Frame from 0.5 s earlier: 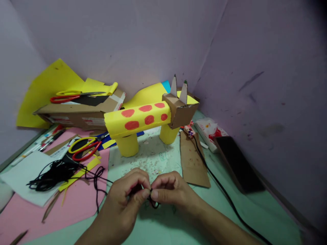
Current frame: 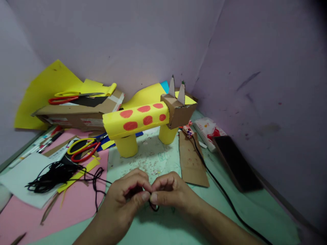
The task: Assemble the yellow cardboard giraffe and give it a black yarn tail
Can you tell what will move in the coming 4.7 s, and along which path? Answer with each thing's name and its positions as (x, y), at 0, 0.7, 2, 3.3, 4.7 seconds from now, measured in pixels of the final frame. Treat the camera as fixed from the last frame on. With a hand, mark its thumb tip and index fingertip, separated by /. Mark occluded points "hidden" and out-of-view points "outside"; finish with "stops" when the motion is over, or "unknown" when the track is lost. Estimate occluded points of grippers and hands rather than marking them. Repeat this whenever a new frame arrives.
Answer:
looped black yarn strand: (152, 201) (142, 183) (142, 183) (159, 172) (148, 186)
left hand: (151, 190)/(151, 201) (138, 172)/(136, 182) (136, 173)/(137, 182) (147, 182)/(154, 183) (143, 178)/(146, 171)
right hand: (149, 201)/(151, 203) (148, 185)/(147, 177) (158, 165)/(154, 163) (162, 163)/(161, 166) (148, 184)/(148, 185)

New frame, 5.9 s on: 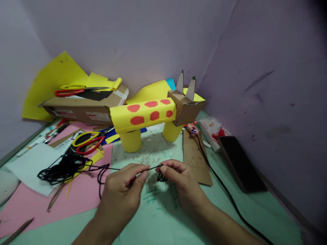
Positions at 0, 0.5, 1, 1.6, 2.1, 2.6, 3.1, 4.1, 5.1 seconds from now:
black yarn bundle: (63, 169) (69, 168) (72, 169) (76, 186) stops
looped black yarn strand: (161, 174) (155, 178) (154, 180) (158, 180) (161, 172) (154, 193) (154, 204) (148, 180) (155, 193)
left hand: (146, 172)/(152, 171) (150, 177)/(153, 184) (155, 177)/(151, 185) (162, 177)/(150, 186) (159, 175)/(157, 185) (154, 186)/(159, 176) (157, 194)/(159, 206) (141, 174)/(145, 180) (145, 180)/(156, 187)
right hand: (159, 167)/(159, 168) (154, 173)/(154, 173) (154, 177)/(153, 177) (157, 178)/(154, 179) (165, 164)/(160, 167) (154, 191)/(153, 193) (152, 201)/(149, 201) (154, 171)/(151, 169) (152, 187)/(150, 184)

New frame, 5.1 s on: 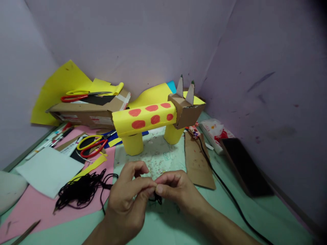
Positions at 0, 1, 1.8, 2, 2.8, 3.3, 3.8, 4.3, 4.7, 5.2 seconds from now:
black yarn bundle: (80, 189) (80, 189) (79, 165) (79, 161) (73, 163) stops
looped black yarn strand: (156, 197) (166, 172) (185, 165) (174, 168) (166, 174) (169, 171) (158, 178) (158, 181) (157, 184) (156, 186)
left hand: (147, 183)/(157, 190) (155, 181)/(156, 196) unknown
right hand: (154, 191)/(152, 188) (169, 164)/(168, 164) (183, 158)/(183, 156) (176, 160)/(176, 160) (167, 165)/(166, 168) (171, 162)/(170, 162) (158, 174)/(160, 175) (156, 177)/(157, 177) (155, 180)/(156, 180) (156, 182)/(154, 181)

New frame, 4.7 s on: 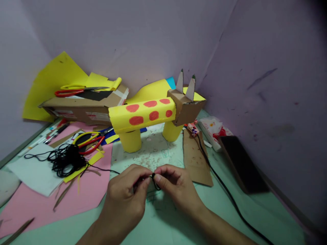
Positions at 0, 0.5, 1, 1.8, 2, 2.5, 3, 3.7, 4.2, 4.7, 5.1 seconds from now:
looped black yarn strand: (154, 181) (154, 183) (154, 183) (152, 184) (154, 183) (156, 186) (156, 185) (160, 189) (157, 197) (155, 201) (142, 179)
left hand: (148, 177)/(153, 179) (148, 178)/(154, 180) (147, 178)/(152, 182) (150, 176)/(157, 178) (151, 177)/(159, 179) (156, 180)/(164, 182) (155, 181)/(155, 180) (144, 167)/(143, 159) (148, 187)/(161, 177) (147, 187)/(156, 195) (131, 172)/(136, 176)
right hand: (153, 178)/(153, 177) (154, 179)/(152, 178) (153, 178)/(153, 179) (152, 180)/(154, 179) (153, 179)/(154, 179) (153, 180)/(157, 178) (152, 186)/(150, 170) (157, 179)/(156, 181) (153, 187)/(154, 189) (154, 192)/(149, 194) (162, 165)/(155, 161)

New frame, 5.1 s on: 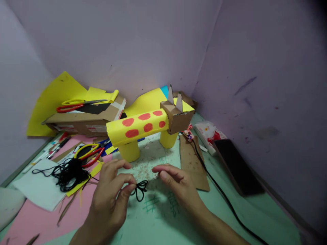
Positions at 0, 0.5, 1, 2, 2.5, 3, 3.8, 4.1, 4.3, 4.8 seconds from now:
looped black yarn strand: (140, 189) (140, 188) (140, 187) (141, 187) (130, 179) (115, 176) (140, 193) (138, 197) (139, 198) (149, 178)
left hand: (129, 183)/(134, 187) (136, 185)/(144, 188) (131, 181)/(137, 185) (130, 177)/(134, 183) (124, 167)/(124, 174) (118, 167)/(119, 167) (130, 185)/(137, 188) (131, 186)/(138, 190) (131, 187)/(139, 192) (136, 176)/(142, 173)
right hand: (158, 174)/(152, 170) (141, 190)/(137, 204) (143, 187)/(142, 206) (145, 185)/(141, 196) (157, 171)/(151, 175) (155, 172)/(150, 177) (137, 185)/(135, 186) (135, 190)/(135, 193) (137, 193)/(138, 192) (149, 169)/(147, 172)

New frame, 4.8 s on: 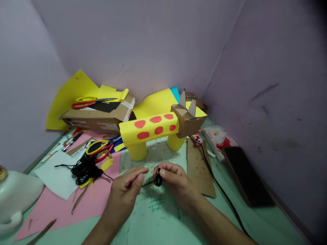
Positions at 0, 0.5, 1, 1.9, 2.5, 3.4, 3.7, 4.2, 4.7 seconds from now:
looped black yarn strand: (158, 179) (162, 173) (158, 174) (159, 172) (150, 187) (153, 184) (153, 184) (149, 190) (153, 187)
left hand: (145, 176)/(150, 174) (153, 182)/(144, 197) (150, 182)/(156, 183) (144, 177)/(147, 181) (145, 178)/(147, 187) (146, 178)/(150, 178) (146, 179)/(152, 178) (145, 181)/(151, 183) (144, 178)/(150, 177)
right hand: (159, 171)/(156, 173) (163, 164)/(163, 165) (157, 166)/(158, 168) (157, 167)/(158, 168) (151, 181)/(151, 183) (153, 176)/(155, 181) (151, 176)/(153, 181) (149, 185)/(150, 185) (151, 178)/(152, 182)

